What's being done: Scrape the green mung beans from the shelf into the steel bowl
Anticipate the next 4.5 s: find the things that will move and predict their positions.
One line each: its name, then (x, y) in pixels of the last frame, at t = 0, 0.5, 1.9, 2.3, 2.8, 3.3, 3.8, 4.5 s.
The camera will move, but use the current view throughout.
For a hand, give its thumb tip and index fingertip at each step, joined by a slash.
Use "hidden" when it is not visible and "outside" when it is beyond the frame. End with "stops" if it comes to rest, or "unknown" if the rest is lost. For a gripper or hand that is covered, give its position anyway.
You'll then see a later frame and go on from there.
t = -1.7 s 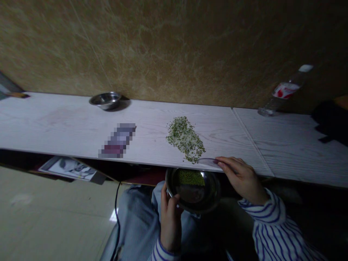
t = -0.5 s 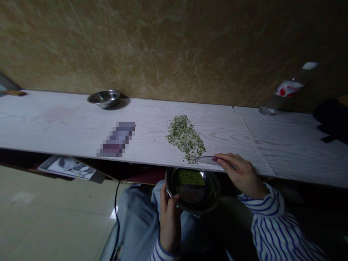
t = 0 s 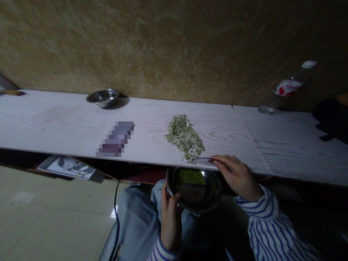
clear plastic scraper: (203, 161) (196, 162) (196, 151) (196, 153) (205, 154) (208, 160) (205, 163) (202, 160)
right hand: (216, 162)/(209, 158) (208, 162)/(200, 159) (207, 151)/(200, 148) (206, 154)/(199, 151) (217, 156)/(211, 152) (220, 163)/(214, 159) (218, 166)/(211, 161) (214, 162)/(206, 158)

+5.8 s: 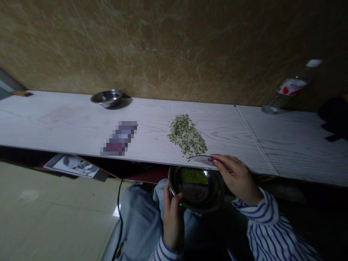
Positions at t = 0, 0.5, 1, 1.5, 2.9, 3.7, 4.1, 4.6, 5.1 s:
steel bowl with mung beans: (196, 188) (196, 188) (190, 188) (194, 187) (191, 187) stops
clear plastic scraper: (203, 159) (192, 157) (182, 155) (199, 147) (194, 156) (193, 155) (196, 159) (193, 159) (194, 165)
left hand: (178, 191)/(171, 176) (178, 191)/(173, 177) (177, 192)/(170, 177) (178, 191)/(173, 177) (173, 191)/(167, 176) stops
right hand: (216, 161)/(209, 156) (203, 158)/(197, 155) (192, 157)/(187, 151) (206, 151)/(202, 144) (205, 159)/(198, 153) (205, 159)/(197, 153) (210, 163)/(202, 159) (205, 162)/(198, 157) (207, 167)/(200, 163)

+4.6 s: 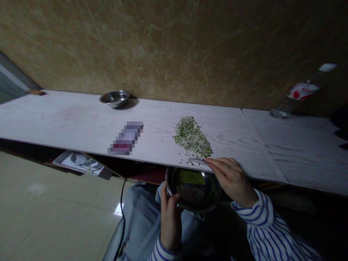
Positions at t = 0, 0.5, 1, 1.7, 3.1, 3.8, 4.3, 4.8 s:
clear plastic scraper: (198, 162) (199, 168) (197, 167) (199, 163) (200, 156) (193, 153) (195, 154) (188, 154)
right hand: (211, 165)/(204, 160) (213, 170)/(205, 166) (210, 169)/(204, 164) (211, 166)/(203, 160) (212, 160)/(205, 153) (203, 156)/(197, 150) (206, 157)/(202, 151) (199, 155)/(193, 150)

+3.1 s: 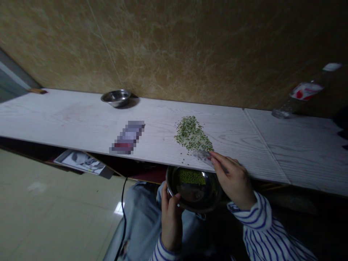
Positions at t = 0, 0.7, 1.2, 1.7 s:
clear plastic scraper: (203, 156) (195, 153) (198, 154) (191, 154)
right hand: (214, 160)/(207, 153) (205, 156)/(199, 150) (209, 157)/(204, 151) (201, 155)/(195, 150)

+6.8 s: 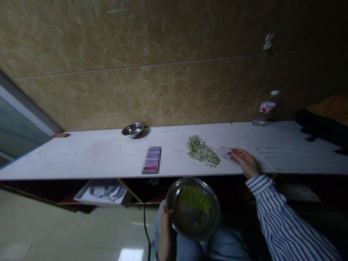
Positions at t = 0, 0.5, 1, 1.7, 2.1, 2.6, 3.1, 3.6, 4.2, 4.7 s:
steel bowl with mung beans: (193, 208) (199, 206) (202, 202) (205, 196) (209, 197) (212, 196) (214, 196) (217, 196) (217, 197) (214, 196)
clear plastic scraper: (226, 154) (225, 154) (225, 154) (223, 162) (212, 160) (219, 149) (220, 154) (226, 159) (226, 164) (212, 156)
left hand: (170, 208)/(171, 197) (179, 204)/(180, 197) unknown
right hand: (230, 152)/(230, 150) (229, 153)/(229, 151) (229, 153)/(229, 151) (227, 161)/(225, 158) (218, 160)/(214, 158) (224, 148)/(222, 146) (224, 155)/(223, 152) (229, 160)/(229, 157) (233, 163)/(231, 162) (217, 154)/(214, 153)

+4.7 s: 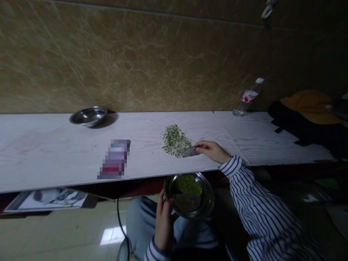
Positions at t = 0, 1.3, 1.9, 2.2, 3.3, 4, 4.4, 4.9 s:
clear plastic scraper: (190, 152) (207, 159) (209, 163) (207, 162) (205, 162) (207, 163) (202, 162) (198, 161)
left hand: (169, 196)/(167, 186) (178, 198)/(173, 187) (177, 198)/(173, 187) stops
right hand: (196, 149)/(193, 147) (215, 163)/(210, 159) (218, 167)/(214, 162) (217, 166)/(212, 161) (215, 164)/(210, 161) (216, 166)/(211, 161) (211, 166)/(207, 161) (208, 164)/(202, 160)

